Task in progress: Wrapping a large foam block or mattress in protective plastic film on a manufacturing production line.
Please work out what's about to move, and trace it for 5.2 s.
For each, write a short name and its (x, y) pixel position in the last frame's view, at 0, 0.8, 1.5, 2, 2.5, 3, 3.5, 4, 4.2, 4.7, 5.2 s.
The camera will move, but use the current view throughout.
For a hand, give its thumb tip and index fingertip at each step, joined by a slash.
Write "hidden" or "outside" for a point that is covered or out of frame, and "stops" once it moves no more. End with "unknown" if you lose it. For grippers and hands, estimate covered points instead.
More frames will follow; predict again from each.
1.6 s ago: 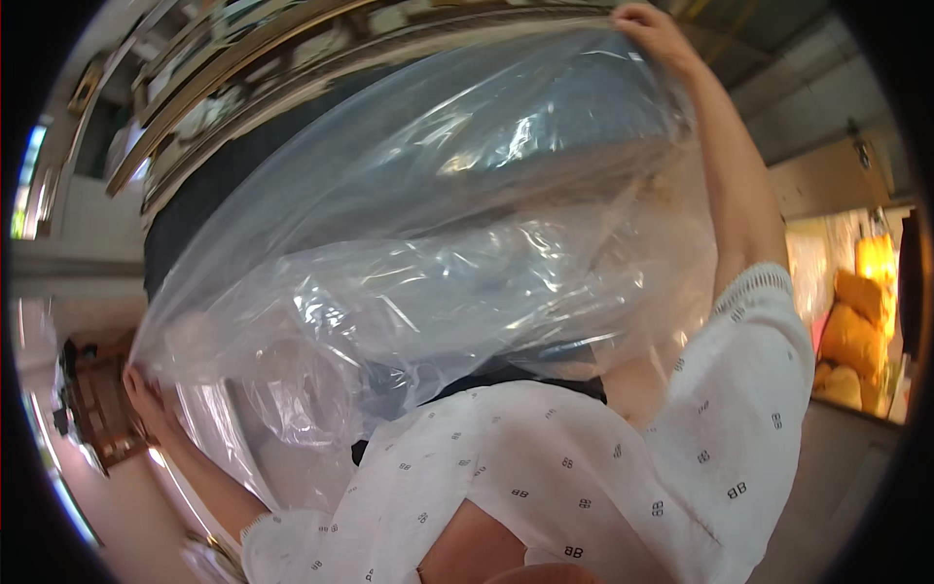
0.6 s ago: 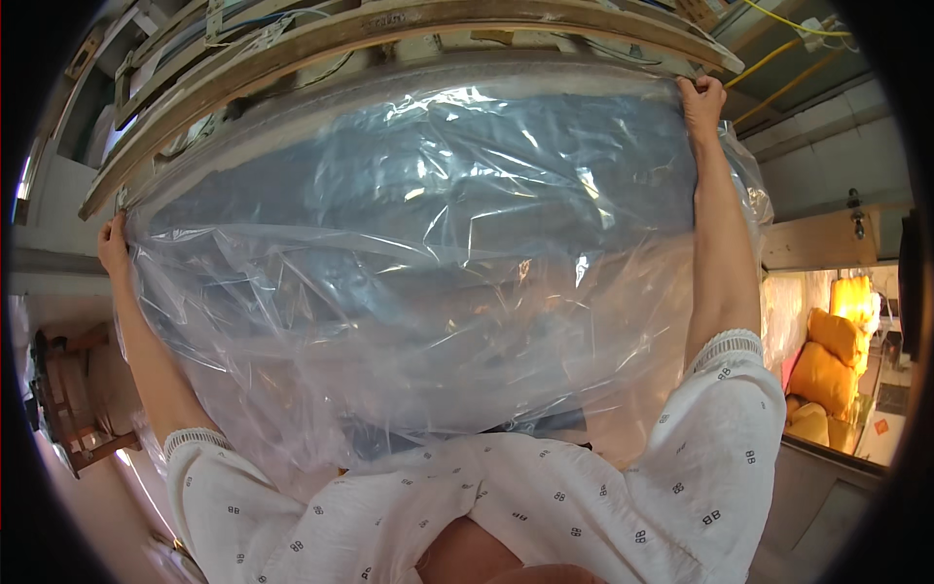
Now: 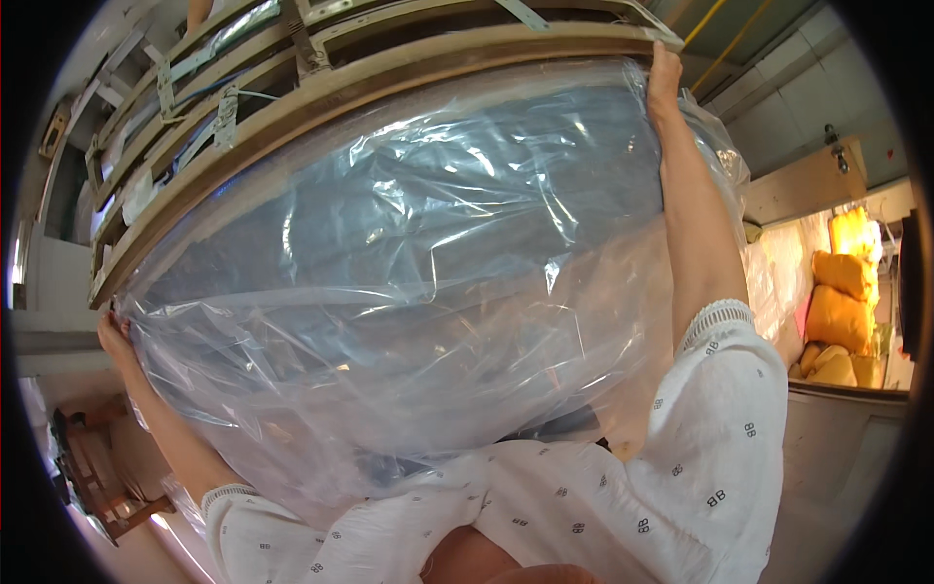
large clear plastic film sheet: (416, 270) (490, 308) (521, 309) (440, 333) (394, 347) (489, 413) (472, 364) (441, 368) (432, 376) (407, 372) (402, 315)
left hand: (104, 314)/(108, 309) (445, 115)/(416, 90) (155, 410)/(157, 407) (120, 341)/(121, 341) (109, 322)/(111, 330) (145, 298)/(145, 293) (154, 350)/(153, 342) (108, 430)/(106, 419) (117, 467)/(114, 456) (121, 474)/(115, 461) (133, 272)/(134, 268)
right hand: (653, 42)/(651, 53) (700, 144)/(673, 136) (669, 170)/(671, 161) (693, 115)/(696, 108) (563, 423)/(551, 427) (891, 289)/(882, 267) (693, 294)/(702, 289) (593, 204)/(596, 165) (594, 165)/(590, 139) (633, 58)/(627, 64) (618, 56)/(618, 57)

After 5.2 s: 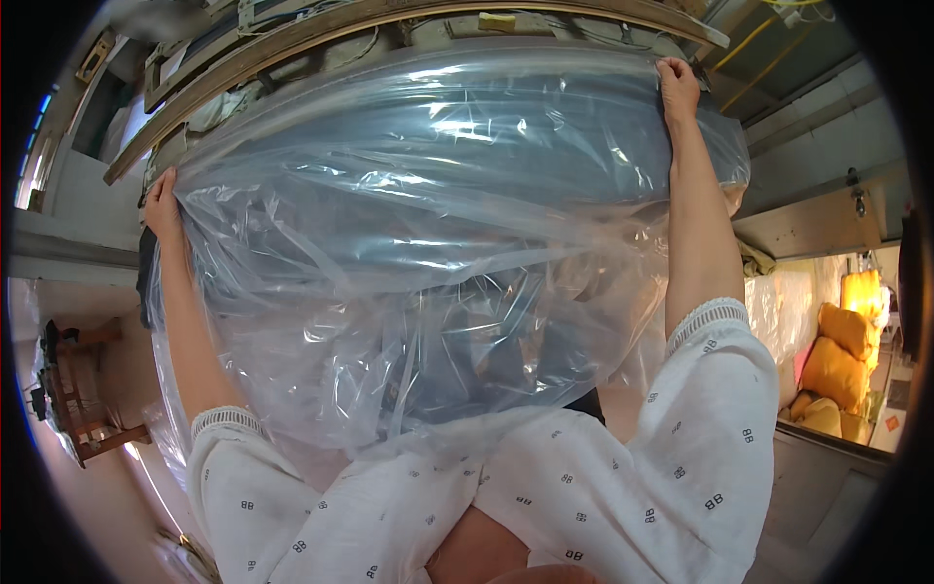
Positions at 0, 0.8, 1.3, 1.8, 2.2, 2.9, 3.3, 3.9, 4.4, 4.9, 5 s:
large clear plastic film sheet: (430, 248) (436, 225) (414, 254) (416, 310) (494, 332) (605, 300) (627, 287) (575, 299) (526, 325) (563, 240) (520, 252)
left hand: (169, 171)/(170, 171) (151, 186)/(153, 186) (72, 285)/(75, 276) (120, 449)/(118, 444) (214, 286)/(213, 260) (670, 188)/(673, 170) (672, 191)/(681, 182) (447, 96)/(455, 87) (113, 252)/(112, 250) (155, 216)/(153, 212) (122, 268)/(116, 268)
right hand: (660, 61)/(660, 62) (676, 52)/(679, 60) (648, 85)/(641, 88) (560, 189)/(577, 187) (613, 224)/(605, 182) (671, 263)/(675, 199) (695, 268)/(678, 197) (658, 209)/(658, 194) (726, 271)/(729, 261) (771, 118)/(788, 98) (711, 150)/(728, 123)

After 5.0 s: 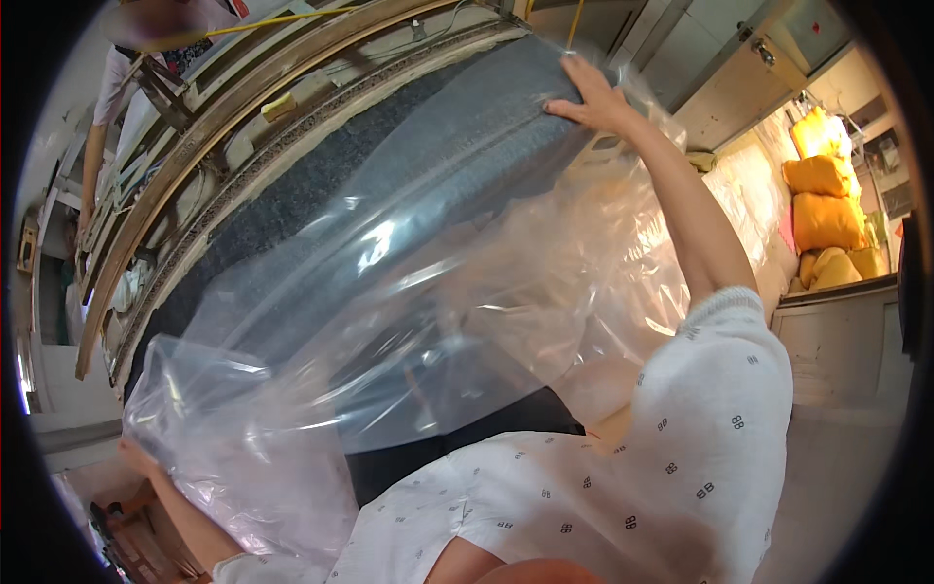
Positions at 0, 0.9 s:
large clear plastic film sheet: (416, 292) (334, 343)
right hand: (561, 93)/(567, 54) (369, 437)/(358, 436)

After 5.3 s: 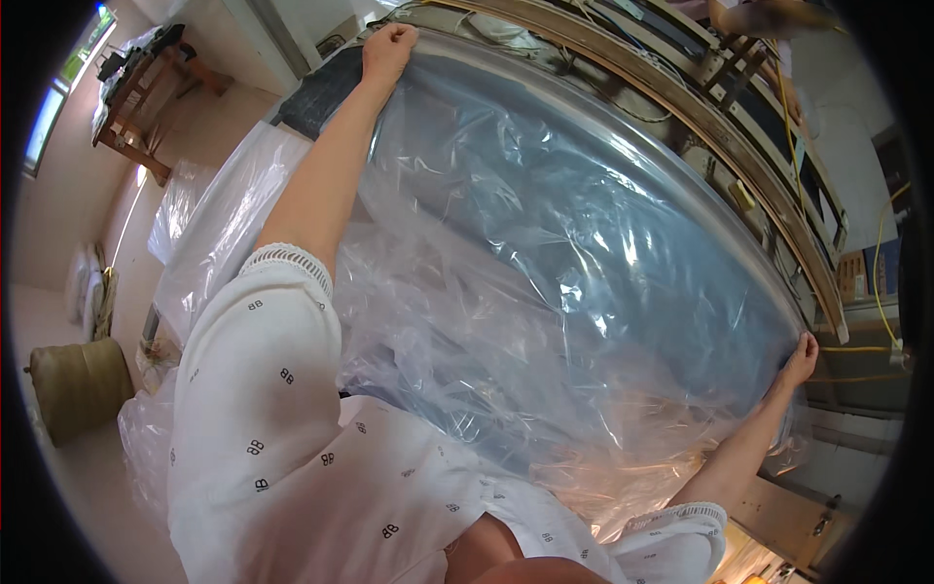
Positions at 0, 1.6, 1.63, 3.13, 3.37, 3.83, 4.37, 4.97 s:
large clear plastic film sheet: (533, 277) (519, 251) (512, 251) (577, 411) (596, 404) (646, 387) (582, 350) (532, 350)
left hand: (414, 33)/(413, 33) (363, 17)/(374, 31) (358, 21)/(370, 35) (616, 296)/(640, 289) (631, 276)/(636, 275) (642, 227)/(634, 225) (422, 203)/(418, 200) (340, 277)/(340, 271)
right hand: (806, 333)/(807, 332) (820, 379)/(818, 371) (810, 386)/(811, 380) (637, 460)/(662, 450) (646, 443)/(657, 434) (783, 389)/(785, 383) (733, 276)/(735, 273) (684, 228)/(690, 226)

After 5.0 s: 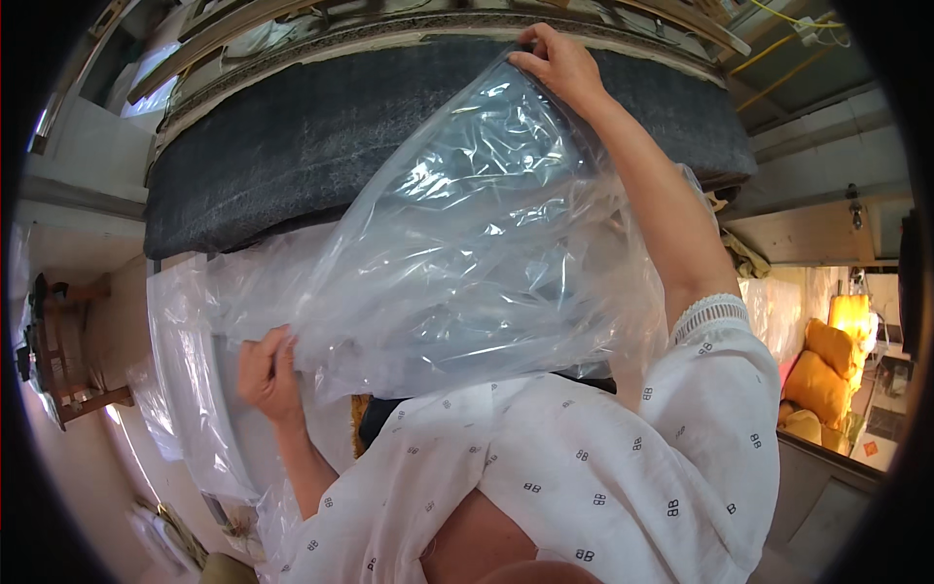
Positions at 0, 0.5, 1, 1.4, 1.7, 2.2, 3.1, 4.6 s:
large clear plastic film sheet: (474, 255) (420, 227) (443, 194) (441, 190) (448, 187) (440, 192) (615, 293) (510, 225)
left hand: (284, 337)/(279, 332) (144, 218)/(148, 207) (263, 57)/(264, 56) (266, 62)/(250, 78) (255, 57)/(247, 74) (264, 58)/(255, 71) (691, 136)/(706, 122) (206, 121)/(205, 120)
right hand: (520, 59)/(526, 54) outside (598, 21)/(600, 24) (605, 28)/(623, 33) (637, 25)/(639, 36) (628, 26)/(635, 43) (726, 183)/(688, 181) unknown

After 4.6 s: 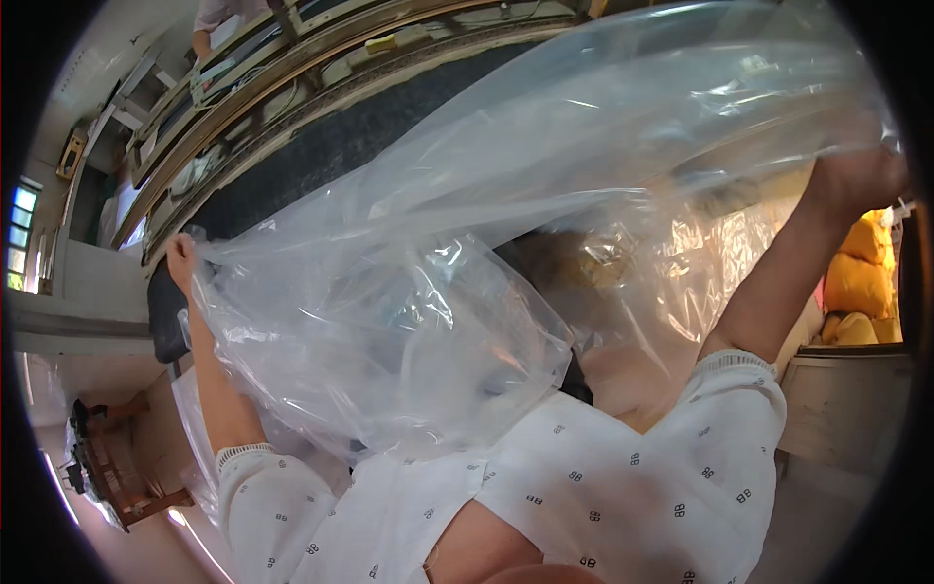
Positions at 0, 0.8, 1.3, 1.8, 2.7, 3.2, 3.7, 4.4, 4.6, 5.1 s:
large clear plastic film sheet: (460, 248) (443, 244) (412, 300) (359, 257) (408, 237) (448, 225) (448, 207) (432, 220) (423, 231) (422, 252)
left hand: (183, 229)/(183, 228) (153, 301)/(153, 309) (144, 267)/(145, 269) (151, 270)/(150, 273) (156, 244)/(154, 246) (175, 229)/(173, 229) (148, 286)/(145, 288) (141, 299)/(139, 300) (134, 310)/(132, 311) (111, 396)/(113, 386)

